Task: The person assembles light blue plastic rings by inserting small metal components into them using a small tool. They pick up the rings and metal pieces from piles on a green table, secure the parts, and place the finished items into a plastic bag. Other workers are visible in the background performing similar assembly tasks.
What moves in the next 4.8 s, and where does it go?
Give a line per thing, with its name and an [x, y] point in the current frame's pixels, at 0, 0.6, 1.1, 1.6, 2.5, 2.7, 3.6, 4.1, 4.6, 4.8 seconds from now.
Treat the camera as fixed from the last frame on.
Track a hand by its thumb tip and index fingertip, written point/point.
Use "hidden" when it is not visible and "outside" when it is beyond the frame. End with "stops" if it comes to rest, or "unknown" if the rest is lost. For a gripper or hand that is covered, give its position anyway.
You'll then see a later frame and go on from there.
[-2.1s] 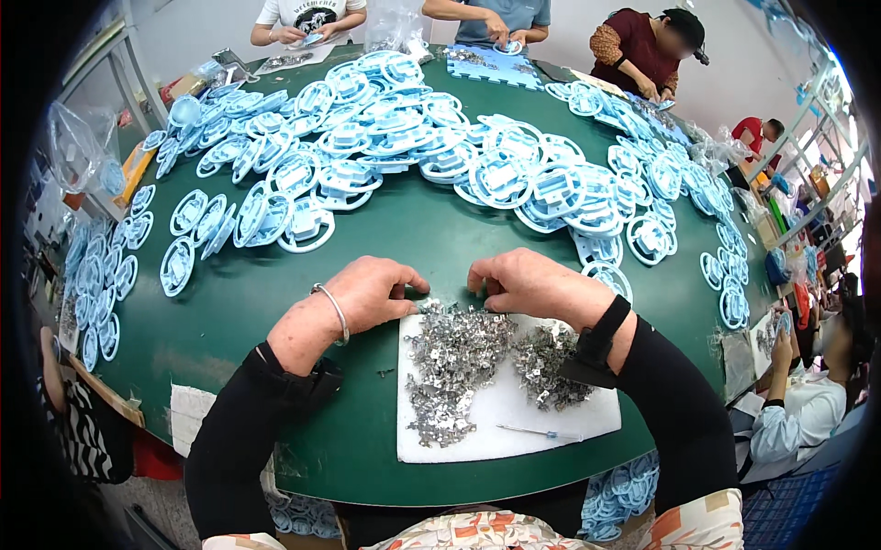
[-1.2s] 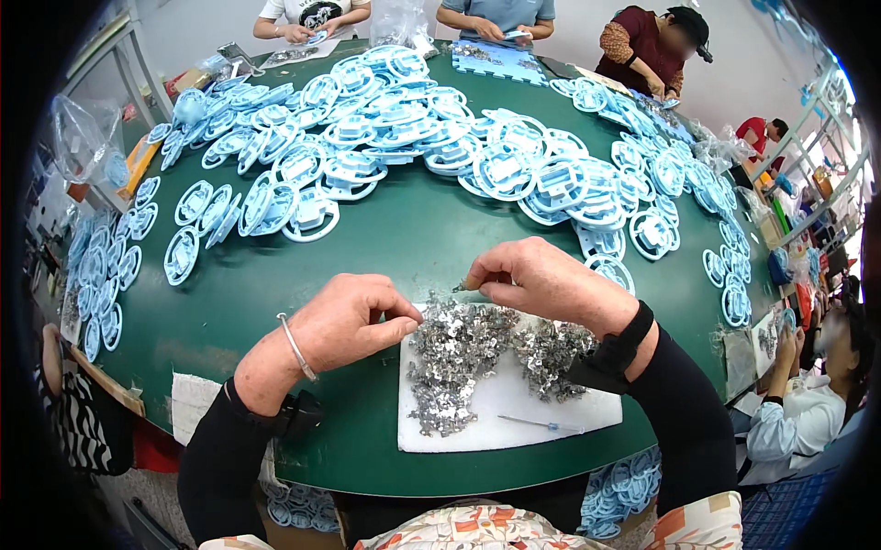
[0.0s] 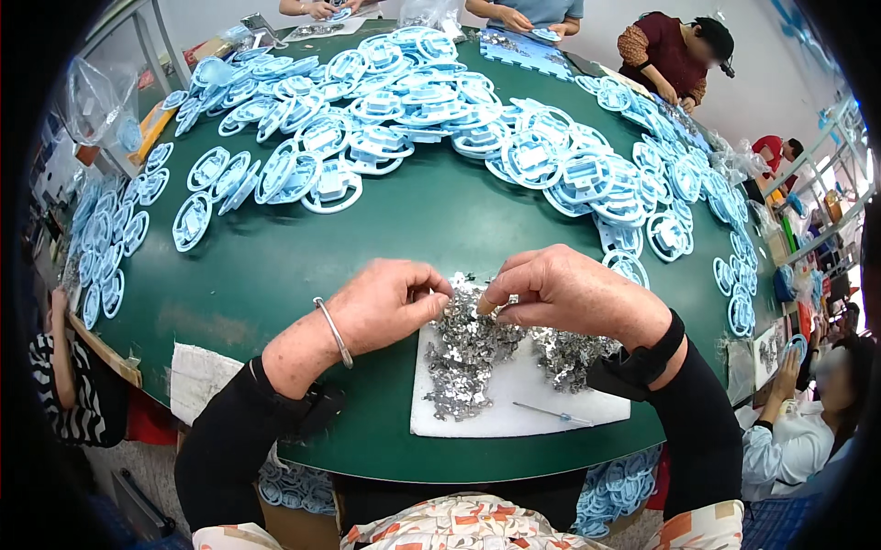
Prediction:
light blue plastic ring: [624, 272] [624, 272] [624, 272] [624, 272] [645, 305] [573, 410] [516, 463] [522, 462] stops
small thin screwdriver tool: [553, 414] [553, 414] [553, 414] [549, 413] [701, 318] [684, 329] [616, 365] [619, 385] [588, 436] [589, 441]
left hand: [441, 299]/[441, 292] [444, 268]/[427, 260] [459, 420]/[448, 413] [521, 485]/[511, 481] [510, 462]/[505, 457] [533, 428]/[542, 393] [521, 446]/[529, 431] [521, 440]/[535, 426] [517, 435]/[537, 425] [511, 437]/[529, 412]
right hand: [511, 312]/[493, 304] [508, 272]/[495, 263] [638, 393]/[639, 384] [561, 422]/[562, 415] [685, 316]/[676, 318] [630, 419]/[614, 417] [623, 371]/[625, 361] [616, 388]/[621, 382] [572, 449]/[561, 441] [566, 452]/[553, 452]

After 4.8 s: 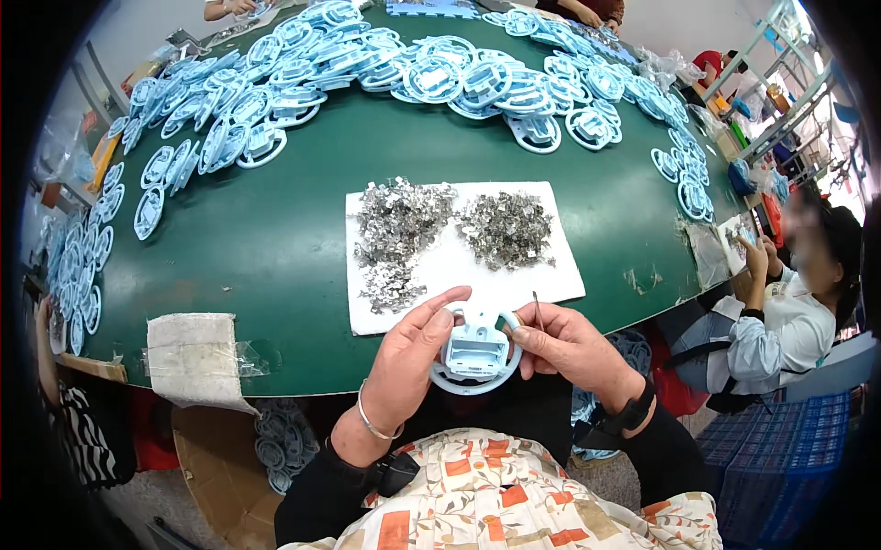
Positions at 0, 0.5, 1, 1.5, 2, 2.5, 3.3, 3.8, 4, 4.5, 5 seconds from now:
light blue plastic ring: [476, 351] [458, 384] [452, 378] [450, 377] [447, 376] [453, 378] [464, 374] [463, 380] [463, 367] stops
small thin screwdriver tool: [538, 313] [513, 298] [446, 238] [462, 241] [450, 258] [460, 258] [498, 296] [513, 300] [538, 325] [501, 346] [506, 340]
small metal contact piece: hidden hidden hidden hidden [454, 256] [450, 258] [468, 300] [493, 325] [504, 330] [485, 345] [487, 339]
left hand: [446, 314]/[466, 293] [449, 357]/[465, 349] [446, 351]/[463, 348] [449, 354]/[464, 350] [440, 336]/[462, 340] [434, 316]/[462, 330] [459, 310]/[471, 316] [481, 330]/[478, 328] [464, 325]/[475, 321] [463, 320]/[475, 315] [476, 338]/[477, 315]
right hand: [517, 330]/[507, 336] [504, 303]/[501, 296] [448, 246]/[451, 237] [468, 249]/[467, 247] [466, 262]/[463, 254] [464, 265]/[460, 252] [479, 304]/[473, 295] [507, 324]/[508, 325] [512, 336]/[512, 331] [503, 347]/[503, 340] [501, 349]/[501, 336]

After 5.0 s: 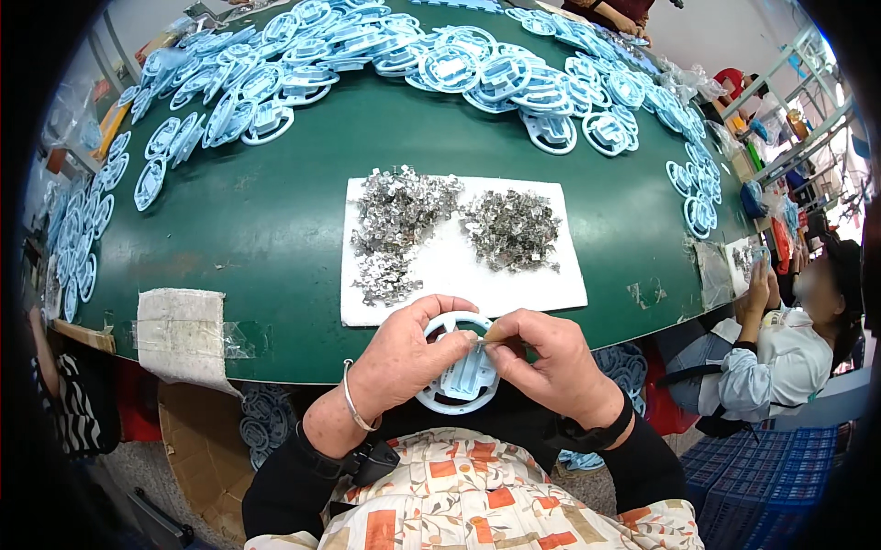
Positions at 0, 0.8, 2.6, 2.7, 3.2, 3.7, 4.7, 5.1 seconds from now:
light blue plastic ring: [458, 363] [455, 355] [419, 347] [422, 350] [517, 366] [466, 396] [462, 397] [477, 352]
small thin screwdriver tool: [501, 344] hidden [460, 367] [459, 382] [571, 380] [544, 295] [553, 279] [541, 285]
small metal contact piece: hidden hidden hidden hidden hidden hidden [529, 278] [510, 281]
left hand: [470, 339]/[473, 314] [442, 315]/[460, 304] [417, 324]/[453, 304] [420, 318]/[458, 301] [474, 365]/[486, 314] [457, 367]/[467, 368] [467, 331]/[472, 345] [504, 293]/[490, 290]
right hand: [495, 353]/[496, 340] [510, 350]/[486, 324] [463, 371]/[445, 334] [456, 380]/[441, 342] [540, 384]/[530, 370] [526, 296]/[524, 282] [539, 284]/[540, 275] [527, 288]/[530, 278]

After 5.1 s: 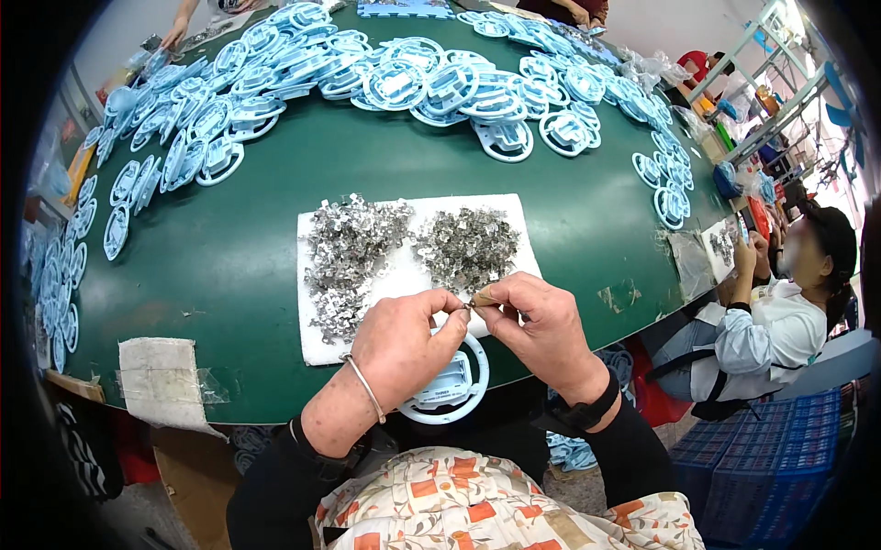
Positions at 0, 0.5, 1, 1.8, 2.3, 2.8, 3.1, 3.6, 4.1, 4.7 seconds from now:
light blue plastic ring: [443, 379] [433, 388] [436, 378] [436, 365] [436, 362] [445, 393] [420, 390] [395, 393] [421, 432] [397, 422]
small thin screwdriver tool: [501, 307] [499, 312] [529, 322] [477, 347] [480, 349] [500, 346] [506, 343] [476, 365] [416, 324] [418, 351]
small metal contact piece: [469, 305] [466, 322] [490, 342] [457, 345] hidden hidden hidden hidden hidden hidden
left hand: [464, 317]/[451, 315] [460, 332]/[453, 329] [433, 349]/[437, 332] [429, 332]/[420, 317] [429, 332]/[419, 315] [437, 378]/[444, 332] [403, 361]/[432, 336] [386, 364]/[435, 369] [408, 416]/[419, 381] [377, 352]/[406, 363]
right hand: [488, 311]/[489, 301] [483, 327]/[478, 317] [499, 345]/[497, 342] [471, 355]/[474, 344] [477, 353]/[476, 330] [470, 359]/[460, 361] [468, 359]/[451, 350] [429, 375]/[430, 355] [418, 332]/[411, 318] [407, 354]/[406, 344]

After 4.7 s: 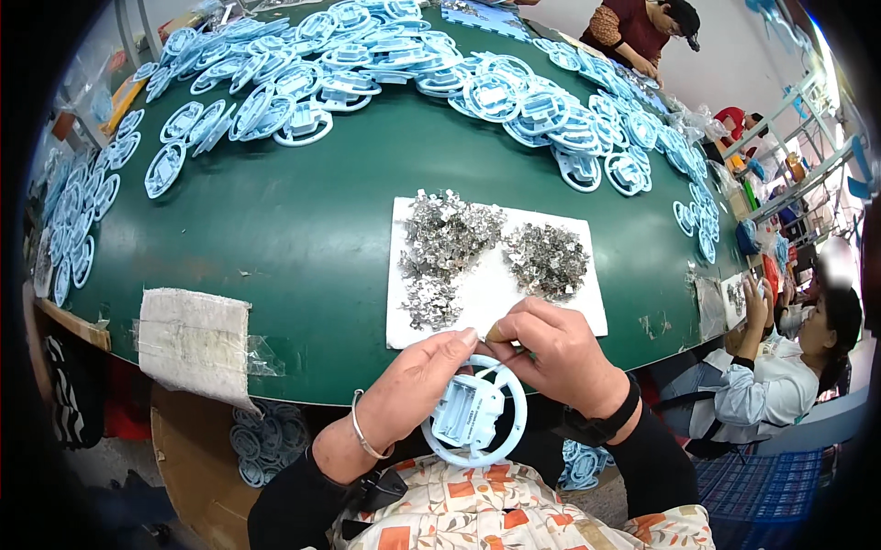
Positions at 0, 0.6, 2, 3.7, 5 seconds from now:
light blue plastic ring: [474, 411] [491, 380] [478, 373] [478, 371] [519, 375]
small thin screwdriver tool: [509, 344] [565, 321] [511, 364] hidden [566, 328]
small metal contact piece: [482, 340] [523, 335] [491, 349] [490, 349] hidden
left hand: [467, 341]/[487, 355] [477, 344]/[491, 336] [471, 329]/[476, 323] [472, 328]/[477, 325] [490, 337]/[508, 313]
right hand: [496, 346]/[502, 335] [531, 339]/[535, 338] [505, 365]/[506, 350] [533, 370]/[506, 343] [557, 342]/[538, 339]

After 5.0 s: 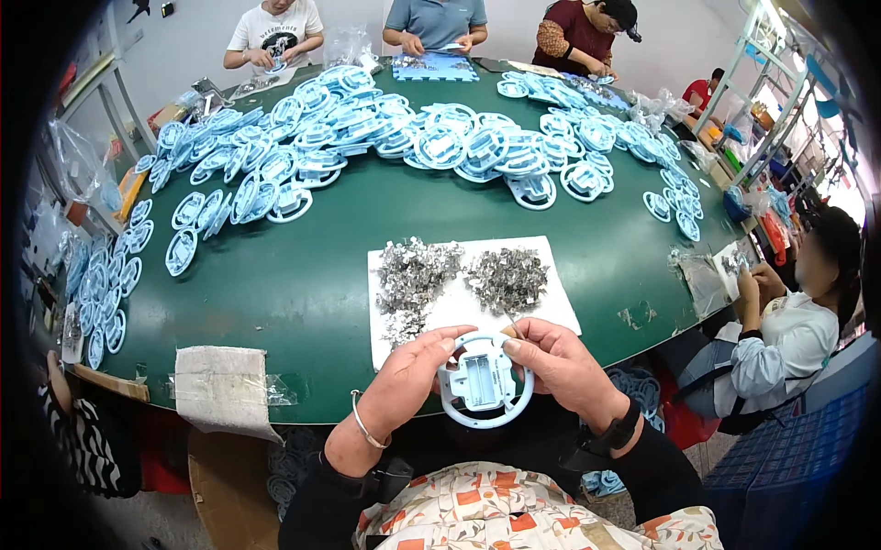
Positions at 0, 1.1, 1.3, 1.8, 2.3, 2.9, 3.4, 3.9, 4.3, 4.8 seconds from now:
light blue plastic ring: [485, 379] [440, 361] [442, 361] [411, 352] [445, 368] [461, 374] [415, 319] [396, 301] [408, 300] [428, 307]
small thin screwdriver tool: [518, 333] [500, 325] [502, 327] [519, 312] [533, 338] [522, 340] [523, 340] [520, 344] [517, 348] [509, 349]
left hand: [453, 351]/[471, 330] [438, 345]/[475, 332] [439, 343]/[476, 335] [411, 332]/[474, 316] [415, 363]/[437, 335] [432, 372]/[445, 341] [391, 338]/[378, 297] [377, 318]/[359, 278] [387, 317]/[370, 278] [402, 323]/[385, 283]
right hand: [508, 345]/[497, 347] [465, 345]/[482, 342] [470, 350]/[486, 342] [498, 327]/[502, 333] [518, 339]/[506, 362] [513, 345]/[506, 364] [516, 343]/[503, 365] [509, 347]/[497, 367] [505, 353]/[495, 369] [499, 356]/[488, 369]

